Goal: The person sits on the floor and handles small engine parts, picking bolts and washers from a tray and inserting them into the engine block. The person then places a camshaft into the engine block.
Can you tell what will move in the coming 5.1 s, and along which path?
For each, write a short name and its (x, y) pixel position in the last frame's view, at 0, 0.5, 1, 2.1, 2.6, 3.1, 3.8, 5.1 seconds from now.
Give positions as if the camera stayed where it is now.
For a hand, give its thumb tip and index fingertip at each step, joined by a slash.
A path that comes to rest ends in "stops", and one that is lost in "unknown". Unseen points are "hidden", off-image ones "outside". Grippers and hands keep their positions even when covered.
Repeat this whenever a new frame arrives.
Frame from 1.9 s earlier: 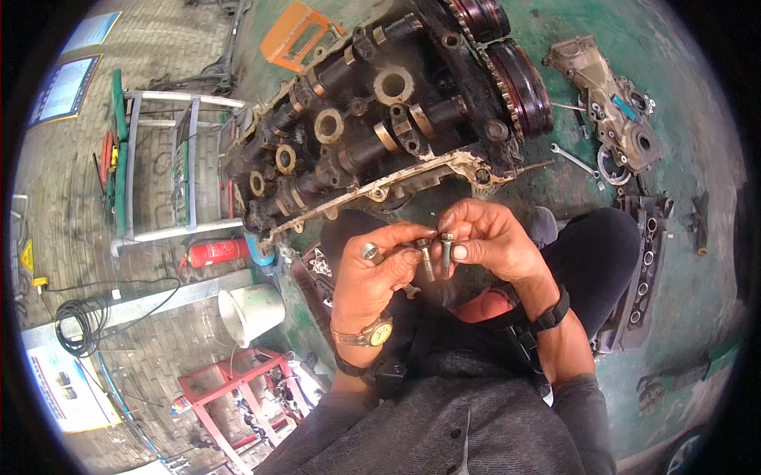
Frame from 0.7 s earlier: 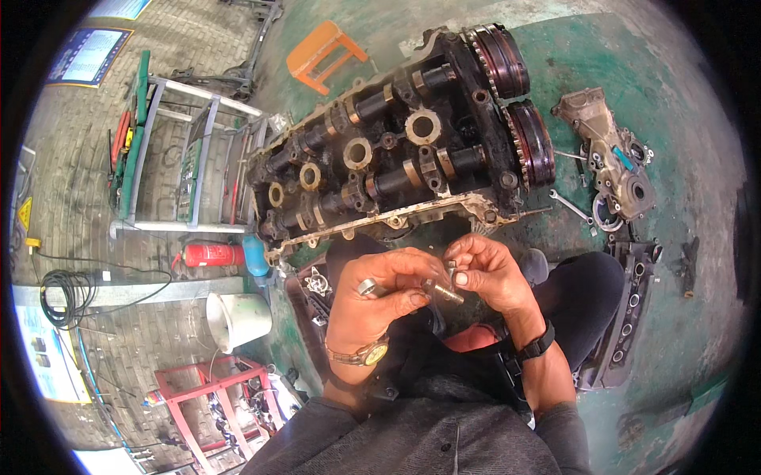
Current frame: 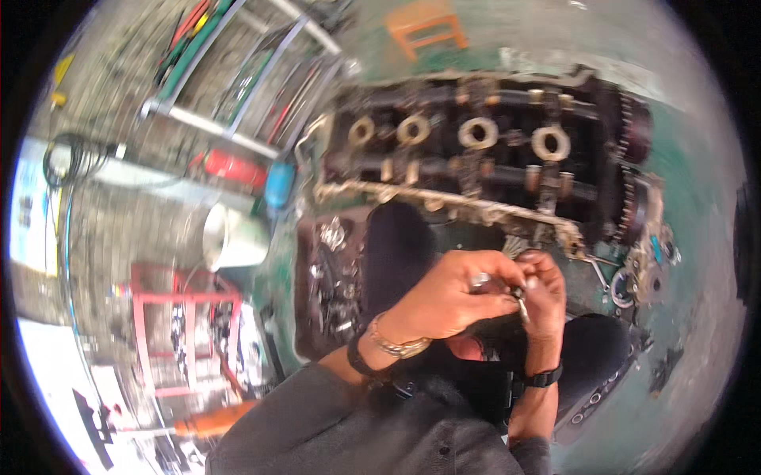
metal socket wrench with open end: (480, 283) (269, 272) (349, 302) (414, 264) (405, 121) (599, 82) (592, 83) (430, 211)
steel flange bolt: (522, 305) (305, 259) hidden hidden hidden hidden hidden (481, 238)
left hand: (512, 304)/(522, 287) (290, 262)/(294, 252) (350, 312)/(357, 297) (434, 268)/(436, 253) (454, 128)/(450, 105) (595, 88)/(598, 77) (594, 90)/(602, 82) (474, 227)/(478, 218)
right hand: (528, 277)/(524, 261) (544, 244)/(534, 244) (497, 258)/(502, 248) (471, 297)/(479, 287) (449, 300)/(455, 288) (454, 298)/(460, 285) (453, 300)/(462, 290) (506, 269)/(498, 257)

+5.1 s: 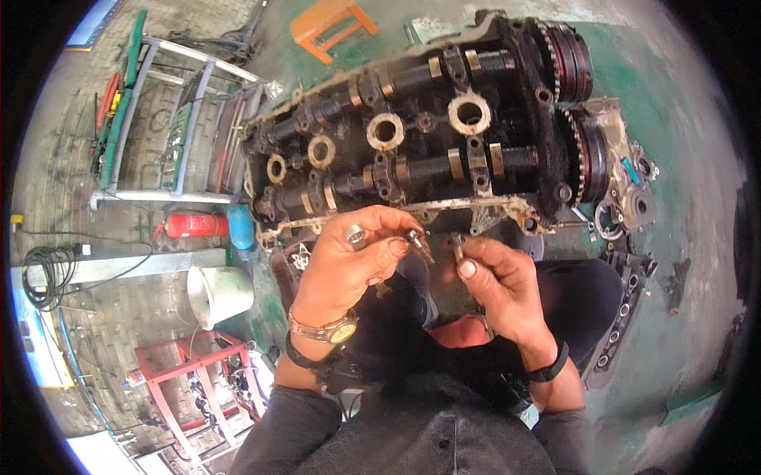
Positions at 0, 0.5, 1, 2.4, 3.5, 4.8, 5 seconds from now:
metal socket wrench with open end: (357, 237) (368, 245) (369, 243) (236, 289) (293, 345) (291, 337) (291, 336)
brass-toned flange bolt: (458, 249) (442, 252) (442, 253) (469, 254) (302, 326) (311, 317) (311, 317)
steel flange bolt: (421, 247) (421, 259) (424, 256) (278, 276) (306, 335) (307, 326) (307, 324)
left hand: (407, 241)/(412, 224) (411, 249)/(419, 241) (412, 250)/(422, 238) (262, 283)/(268, 261) (299, 337)/(303, 330) (300, 326)/(303, 317) (301, 326)/(303, 316)
right hand: (461, 267)/(450, 254) (449, 272)/(432, 257) (445, 276)/(433, 249) (472, 270)/(471, 254) (301, 331)/(303, 330) (312, 322)/(312, 320) (314, 322)/(310, 320)

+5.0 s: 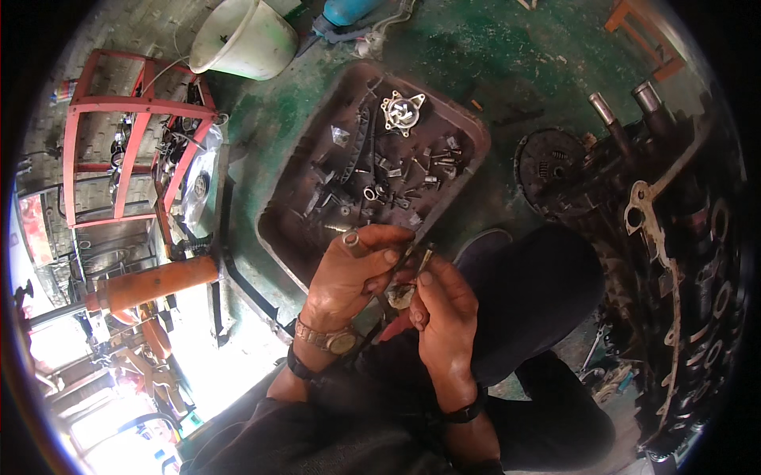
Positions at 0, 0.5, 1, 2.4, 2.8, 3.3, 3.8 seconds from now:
brass-toned flange bolt: (426, 259) (432, 260) (418, 261) (422, 254) (417, 255) (414, 255) (409, 253)
left hand: (394, 251)/(403, 233) (403, 247)/(409, 227) (395, 254)/(406, 234) (442, 168)/(440, 168) (438, 181)/(440, 180) (444, 182)/(444, 179) (413, 170)/(411, 165)
right hand: (426, 274)/(417, 258) (432, 276)/(422, 258) (423, 277)/(422, 256) (420, 270)/(418, 255) (416, 271)/(413, 252) (414, 270)/(410, 250) (409, 269)/(404, 250)

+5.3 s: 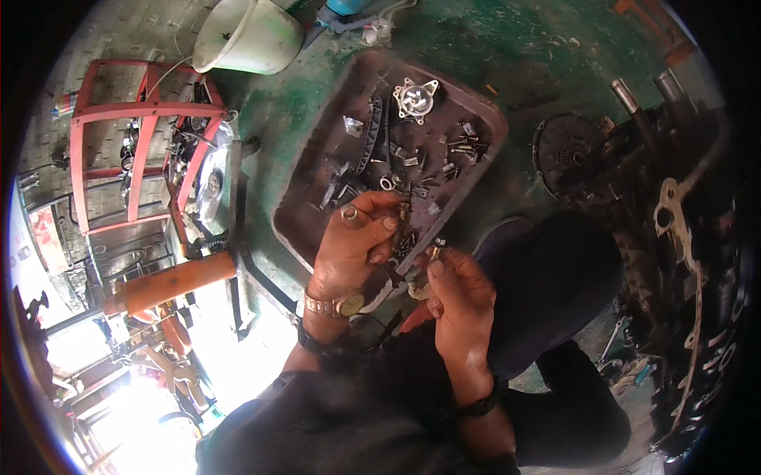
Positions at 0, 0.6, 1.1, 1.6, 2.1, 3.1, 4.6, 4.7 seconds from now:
metal socket wrench with open end: (352, 216) (362, 254) (365, 260) (364, 263) (363, 265) (366, 274) (363, 252) (362, 252)
brass-toned flange bolt: (435, 252) (446, 262) (450, 263) (449, 269) (449, 271) (447, 274) (441, 269) (441, 269)
dark flange bolt: (402, 217) (429, 259) (437, 260) (435, 268) (435, 269) (433, 273) (425, 273) (424, 272)
left hand: (392, 218)/(400, 200) (423, 256)/(428, 223) (429, 262)/(434, 226) (428, 269)/(433, 230) (427, 272)/(432, 233) (430, 291)/(433, 248) (409, 261)/(425, 239) (408, 261)/(423, 239)
right hand: (435, 267)/(428, 256) (446, 278)/(446, 263) (459, 279)/(446, 262) (461, 282)/(448, 272) (459, 284)/(449, 273) (450, 287)/(445, 267) stops

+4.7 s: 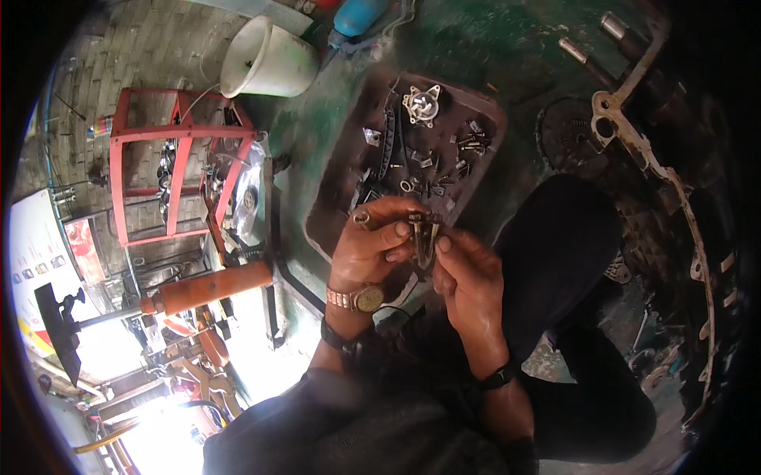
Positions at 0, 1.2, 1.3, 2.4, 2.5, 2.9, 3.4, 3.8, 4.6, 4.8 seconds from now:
metal socket wrench with open end: (363, 220) (386, 181) (392, 179) hidden hidden hidden hidden hidden (372, 217) (361, 221)
brass-toned flange bolt: (434, 233) (459, 222) (458, 222) (456, 221) (457, 221) (450, 220) (452, 220) (455, 219) (451, 221) (449, 224)
left hand: (401, 225)/(415, 207) (407, 183)/(406, 181) (411, 183)/(411, 180) (411, 217)/(414, 222) (411, 248)/(416, 246) (427, 254)/(432, 243) (430, 258)/(437, 244) (430, 240)/(434, 231) (395, 213)/(408, 205) (390, 220)/(409, 211)
right hand: (445, 243)/(435, 231) (464, 228)/(460, 214) (463, 229)/(458, 214) (464, 228)/(454, 214) (461, 228)/(456, 214) (456, 223)/(448, 210) (458, 222)/(451, 210) (460, 224)/(454, 212) (459, 228)/(449, 216) (457, 229)/(446, 218)

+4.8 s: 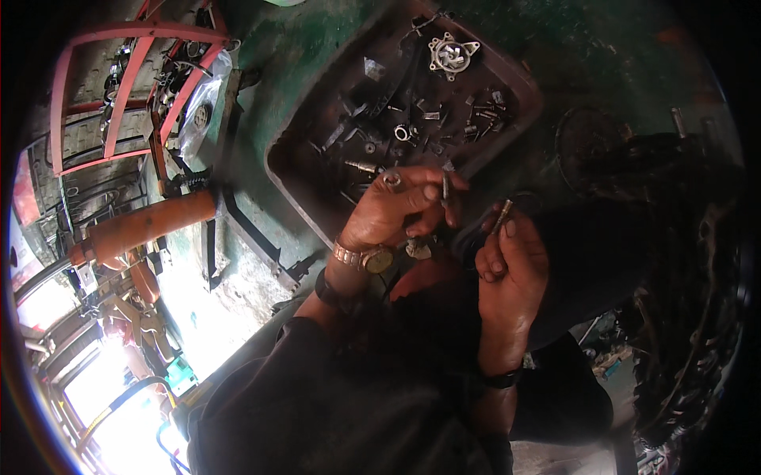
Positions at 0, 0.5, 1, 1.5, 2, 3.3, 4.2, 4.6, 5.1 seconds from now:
metal socket wrench with open end: (392, 180) (411, 198) (419, 202) (410, 194) (408, 197) hidden hidden hidden hidden
brass-toned flange bolt: (503, 215) (503, 222) (499, 226) (500, 221) (493, 220) (492, 210) stops
short dark bolt: (446, 186) (464, 210) (477, 222) (471, 217) (474, 224) hidden hidden hidden hidden
left hand: (437, 191)/(459, 184) (452, 207)/(469, 202) (458, 210)/(474, 213) (450, 204)/(467, 203) (459, 215)/(472, 204) (396, 215)/(399, 209) (409, 214)/(413, 198) (402, 221)/(407, 206) (399, 219)/(400, 205)
right hand: (512, 223)/(500, 206) (508, 233)/(499, 210) (503, 236)/(499, 214) (506, 236)/(497, 209) (502, 236)/(492, 214) (502, 219)/(493, 199) stops

